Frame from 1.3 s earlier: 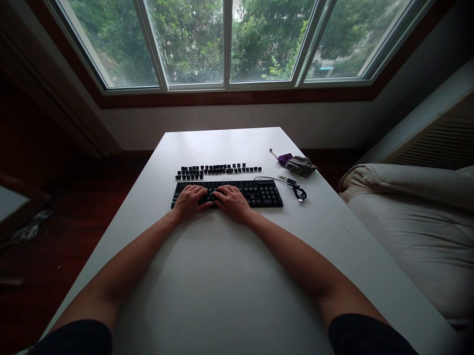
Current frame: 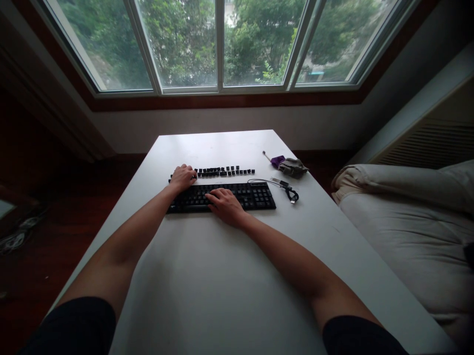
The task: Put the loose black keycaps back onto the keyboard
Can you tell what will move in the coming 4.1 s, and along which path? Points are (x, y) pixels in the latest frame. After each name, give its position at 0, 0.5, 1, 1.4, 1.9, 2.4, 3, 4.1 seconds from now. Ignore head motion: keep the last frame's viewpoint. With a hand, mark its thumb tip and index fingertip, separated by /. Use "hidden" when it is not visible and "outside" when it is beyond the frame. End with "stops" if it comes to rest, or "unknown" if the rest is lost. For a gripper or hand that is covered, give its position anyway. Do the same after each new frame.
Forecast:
black keycap: (193, 177) (193, 187) (195, 191) (195, 190) (194, 190) (195, 190) hidden hidden
left hand: (196, 180)/(197, 178) (194, 190)/(196, 187) (195, 193)/(196, 191) (195, 192)/(196, 191) (195, 191)/(196, 191) (195, 193)/(195, 192) (196, 196)/(195, 194) (191, 181)/(192, 179)

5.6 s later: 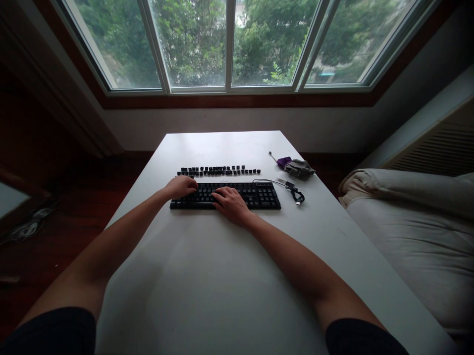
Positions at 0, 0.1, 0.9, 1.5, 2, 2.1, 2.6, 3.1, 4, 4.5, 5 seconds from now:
black keycap: hidden hidden hidden hidden (190, 176) (191, 177) (192, 178) (191, 189) (191, 190) (192, 188) hidden
left hand: (195, 190)/(197, 189) (195, 190)/(197, 190) (195, 191)/(196, 190) (196, 189)/(197, 188) (191, 179)/(193, 176) (192, 179)/(194, 177) (194, 180)/(195, 178) (192, 190)/(193, 190) stops

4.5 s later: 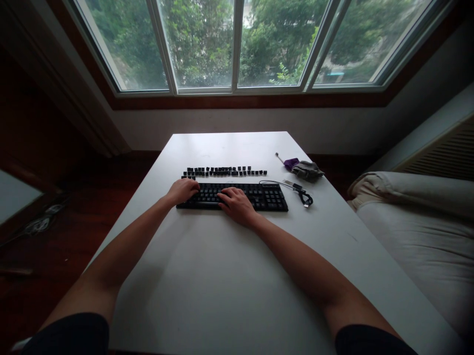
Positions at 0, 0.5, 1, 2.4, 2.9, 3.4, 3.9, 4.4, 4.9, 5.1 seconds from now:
black keycap: (193, 177) (193, 177) (192, 177) (193, 189) (193, 189) (193, 188) hidden hidden hidden hidden
left hand: (197, 191)/(198, 190) (197, 191)/(199, 189) (193, 179)/(194, 176) (192, 191)/(195, 190) (193, 191)/(194, 190) (192, 191)/(194, 190) (192, 192)/(193, 191) (187, 179)/(189, 178) stops

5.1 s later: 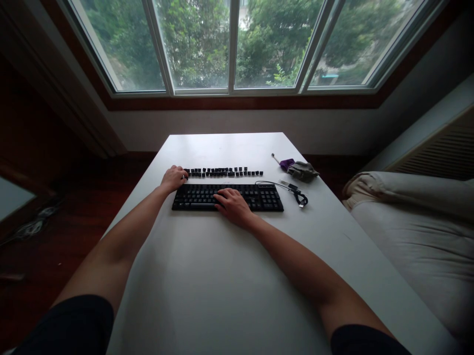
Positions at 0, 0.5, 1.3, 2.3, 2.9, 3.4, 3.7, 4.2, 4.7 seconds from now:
black keycap: (185, 177) (183, 187) (185, 189) (185, 190) hidden hidden hidden hidden hidden
wide black keycap: hidden hidden hidden hidden (179, 180) (177, 179) (178, 189) stops
left hand: (186, 179)/(188, 178) (183, 189)/(186, 189) (184, 192)/(187, 192) (184, 194)/(186, 193) (178, 181)/(181, 176) (177, 181)/(177, 178) (179, 189)/(180, 188) (180, 192)/(181, 191) (179, 194)/(180, 192)

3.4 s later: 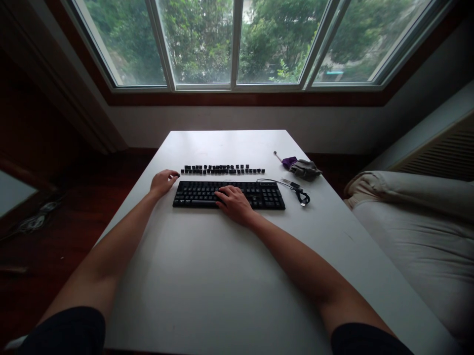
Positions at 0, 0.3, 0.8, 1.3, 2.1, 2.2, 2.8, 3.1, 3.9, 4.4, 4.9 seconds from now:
wide black keycap: (178, 176) (179, 186) (180, 187) (179, 188) (181, 188) (181, 188) (182, 188) (182, 188) hidden hidden hidden
black keycap: (182, 172) (182, 172) (182, 172) (182, 172) (182, 172) (182, 172) (182, 172) (182, 172) (179, 181) (178, 183) (175, 183)
left hand: (178, 177)/(178, 175) (181, 186)/(181, 185) (181, 189)/(182, 188) (180, 191)/(181, 189) (184, 188)/(178, 191) (184, 188)/(177, 191) (182, 183)/(179, 185) (181, 175)/(180, 169) (180, 181)/(182, 179) (178, 185)/(183, 183) (178, 181)/(180, 184)

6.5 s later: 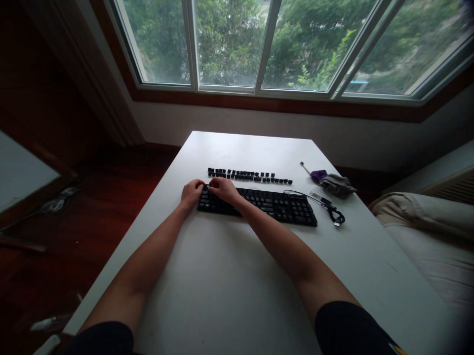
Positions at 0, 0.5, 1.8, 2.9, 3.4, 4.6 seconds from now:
right hand: (209, 189)/(210, 187) (205, 187)/(207, 187) (206, 187)/(207, 186) (206, 188)/(208, 187) (214, 177)/(214, 177) (210, 180)/(209, 180)

